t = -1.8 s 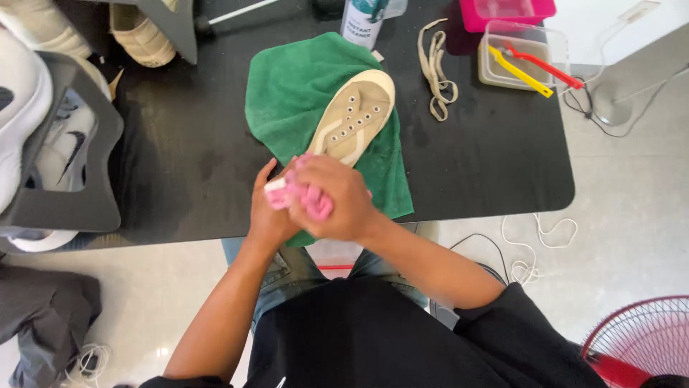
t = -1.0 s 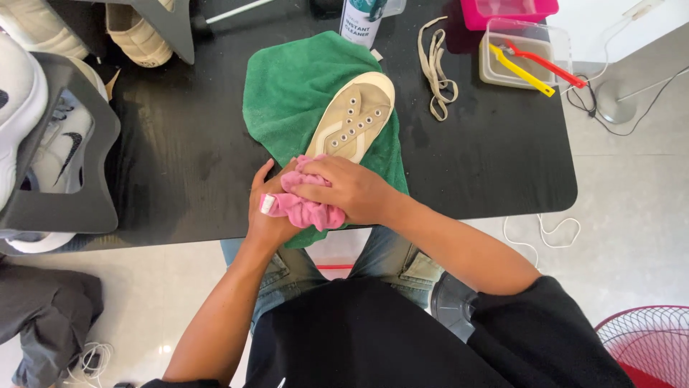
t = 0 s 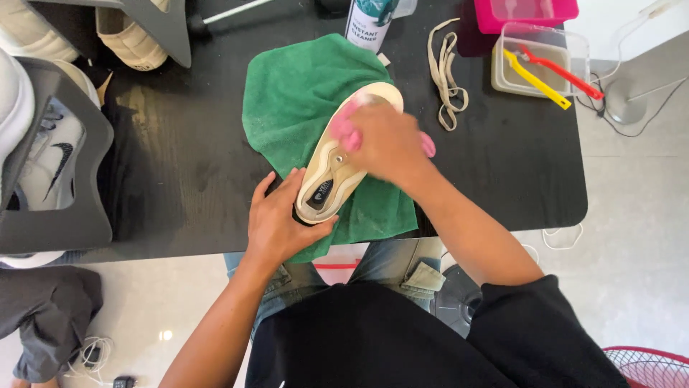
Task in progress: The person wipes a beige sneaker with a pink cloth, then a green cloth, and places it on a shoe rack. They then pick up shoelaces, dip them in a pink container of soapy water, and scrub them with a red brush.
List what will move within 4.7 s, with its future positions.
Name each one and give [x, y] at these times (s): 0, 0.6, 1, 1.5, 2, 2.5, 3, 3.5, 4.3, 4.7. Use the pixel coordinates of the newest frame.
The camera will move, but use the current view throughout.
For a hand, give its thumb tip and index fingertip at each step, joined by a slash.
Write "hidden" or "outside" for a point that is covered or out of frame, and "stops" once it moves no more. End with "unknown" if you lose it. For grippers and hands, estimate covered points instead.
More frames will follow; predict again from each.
beige canvas sneaker: [344, 156] [345, 154] [343, 157] [344, 153] [343, 148] [344, 153] [344, 156] [342, 136] [340, 163] [345, 161]
pink cloth: [361, 129] [368, 104] [358, 139] [377, 109] [347, 160] [376, 105] [345, 168] [310, 185] [364, 168] [349, 178]
left hand: [331, 219]/[304, 172] [331, 218]/[303, 173] [334, 217]/[305, 173] [333, 220]/[303, 176] [333, 216]/[305, 172] [331, 221]/[306, 171] [338, 217]/[310, 177] [318, 208]/[299, 189] [334, 214]/[296, 158] [370, 190]/[307, 148]
right hand: [359, 138]/[365, 143] [378, 107]/[376, 103] [354, 150]/[356, 143] [382, 101]/[382, 91] [336, 167]/[342, 156] [375, 120]/[372, 114] [349, 167]/[364, 171] [320, 195]/[317, 187] [346, 156]/[355, 149] [349, 163]/[342, 163]

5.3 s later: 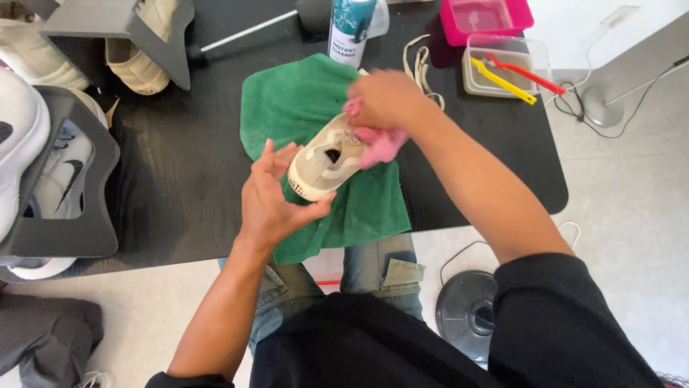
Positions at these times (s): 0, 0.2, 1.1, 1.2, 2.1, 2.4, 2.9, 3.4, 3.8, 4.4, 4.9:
beige canvas sneaker: [336, 149] [338, 147] [349, 148] [350, 149] [313, 153] [208, 87] [31, 4] outside [80, 27] [178, 70] [165, 84]
pink cloth: [377, 138] [389, 126] [335, 183] [332, 193] [499, 128] [509, 160] [507, 162] stops
green cloth: [307, 129] [307, 129] [307, 129] [307, 129] [307, 129] [307, 129] [307, 129] [307, 129] [307, 129] [307, 155] [314, 171]
left hand: [332, 193]/[283, 161] [322, 196]/[270, 143] [311, 222]/[270, 167] [315, 225]/[270, 170] [275, 187]/[257, 167] [164, 158]/[148, 135] outside/[58, 61] outside/[6, 51] [63, 101]/[93, 90] [177, 160]/[162, 142] [166, 168]/[141, 150]
right hand: [356, 117]/[368, 115] [375, 92]/[374, 95] [296, 211]/[308, 211] [292, 215]/[305, 215] [527, 86]/[533, 90] [524, 151]/[532, 160] [523, 153]/[532, 160] [498, 160]/[534, 147] [358, 118]/[393, 92] [328, 69]/[332, 78] [257, 119]/[253, 83]

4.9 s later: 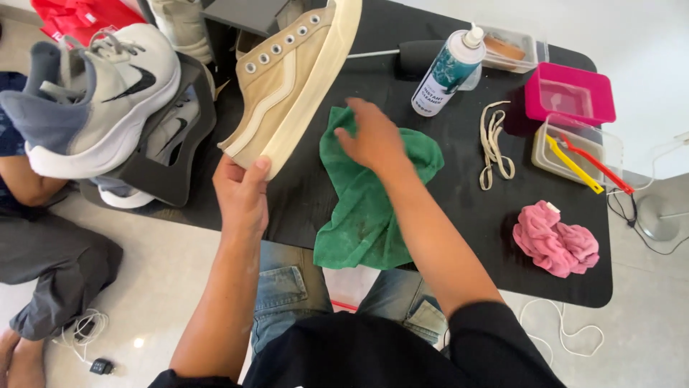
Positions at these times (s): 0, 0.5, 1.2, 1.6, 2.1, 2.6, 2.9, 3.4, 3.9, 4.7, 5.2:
beige canvas sneaker: [293, 86] [312, 110] [328, 137] [306, 106] [304, 102] [289, 112] [314, 122] [305, 127] [311, 128] [333, 142] [328, 141]
green cloth: [371, 194] [395, 142] [366, 171] [354, 158] [394, 144] [355, 162] [368, 150] [376, 154] [373, 159] [378, 170] [383, 169]
left hand: [268, 154]/[252, 133] [286, 177]/[269, 157] [310, 191]/[287, 169] [300, 154]/[286, 139] [286, 171]/[264, 147] [281, 178]/[256, 161] [306, 208]/[275, 197] [297, 210]/[264, 205] [302, 210]/[269, 204] [331, 234]/[293, 220] [311, 240]/[273, 224]
right hand: [343, 134]/[350, 104] [418, 97]/[425, 87] [392, 113]/[384, 113] [348, 178]/[334, 182] [428, 106]/[428, 92] [389, 140]/[378, 129] [355, 112]/[362, 116] [394, 106]/[389, 111] [397, 116]/[396, 114] [395, 106]/[399, 128] [408, 116]/[411, 139]

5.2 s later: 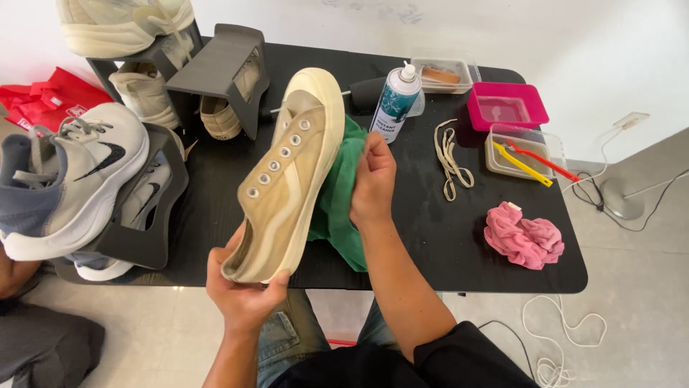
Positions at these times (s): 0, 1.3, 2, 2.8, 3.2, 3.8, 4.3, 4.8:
beige canvas sneaker: [289, 178] [256, 124] [300, 147] [299, 133] [331, 126] [389, 150] [374, 161] [378, 137]
green cloth: [340, 194] [330, 186] [318, 221] [304, 233] [313, 240] [301, 247] [296, 231] [292, 243]
left hand: [286, 272]/[248, 263] [220, 205]/[228, 163] [276, 235]/[254, 218] [263, 230]/[250, 185] [268, 236]/[259, 185] [270, 202]/[285, 201] [267, 200]/[280, 183] [261, 198]/[239, 164]
right hand: [354, 144]/[361, 164] [304, 185]/[295, 184] [323, 171]/[309, 150] [285, 206]/[287, 167] [308, 207]/[303, 169] [325, 205]/[351, 133] [307, 181]/[355, 120] [418, 159]/[336, 114]

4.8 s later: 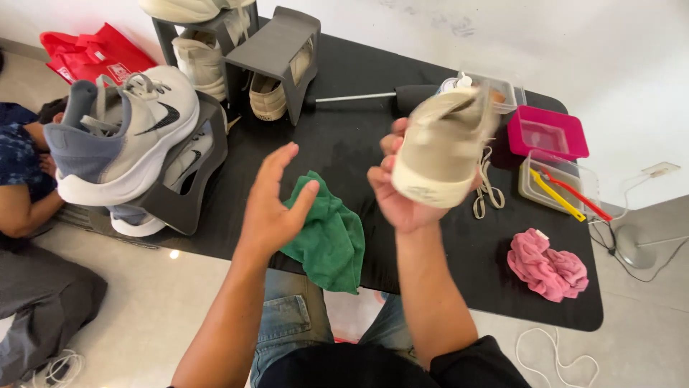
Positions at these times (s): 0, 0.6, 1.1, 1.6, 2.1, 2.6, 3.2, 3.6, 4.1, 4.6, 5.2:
beige canvas sneaker: [444, 145] [351, 134] [291, 82] [268, 40] [253, 62] [257, 62] [262, 62] [264, 60] stops
green cloth: [325, 235] [325, 235] [325, 235] [325, 235] [325, 235] [325, 235] [325, 235] [325, 235] [325, 235] [325, 235] [363, 243]
beige shoelace: [487, 185] [487, 185] [487, 185] [487, 185] [487, 185] [487, 185] [487, 185] [487, 185] [487, 185] [487, 185] [488, 160]
left hand: [313, 185]/[297, 149] [338, 191]/[288, 153] [296, 117]/[247, 90] [285, 62]/[239, 35] [277, 56]/[248, 43] unknown
right hand: [484, 173]/[403, 115] [344, 162]/[325, 131] [332, 216]/[318, 177] [405, 227]/[380, 204] [405, 231]/[381, 211] [303, 126]/[325, 92] [282, 106]/[283, 82] [273, 107]/[290, 78] [327, 160]/[348, 118] [437, 263]/[441, 236] [481, 189]/[484, 183]

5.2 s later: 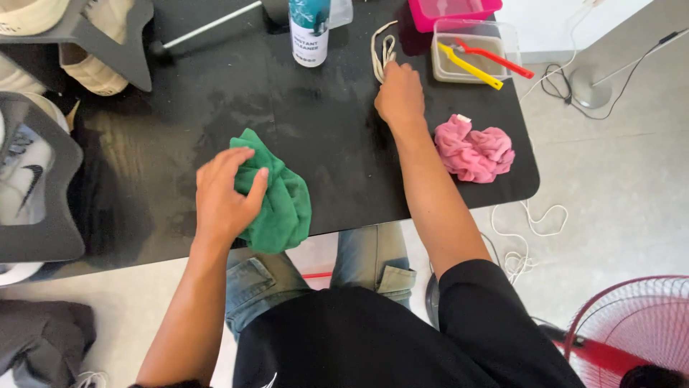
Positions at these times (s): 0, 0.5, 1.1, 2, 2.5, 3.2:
beige shoelace: [384, 52] [343, 110] [355, 107] [316, 153] [278, 161] [273, 163]
pink plastic container: [453, 10] [453, 10] [453, 10] outside outside [396, 21]
left hand: [263, 172]/[253, 155] [346, 119]/[338, 73] [327, 108]/[329, 112] [286, 164]/[284, 166] [237, 191]/[243, 192] [233, 197]/[236, 199]
right hand: [387, 90]/[389, 81] [350, 103]/[351, 104] [438, 83]/[434, 89] [415, 24]/[434, 12] [412, 22]/[412, 25] [391, 64]/[390, 63]

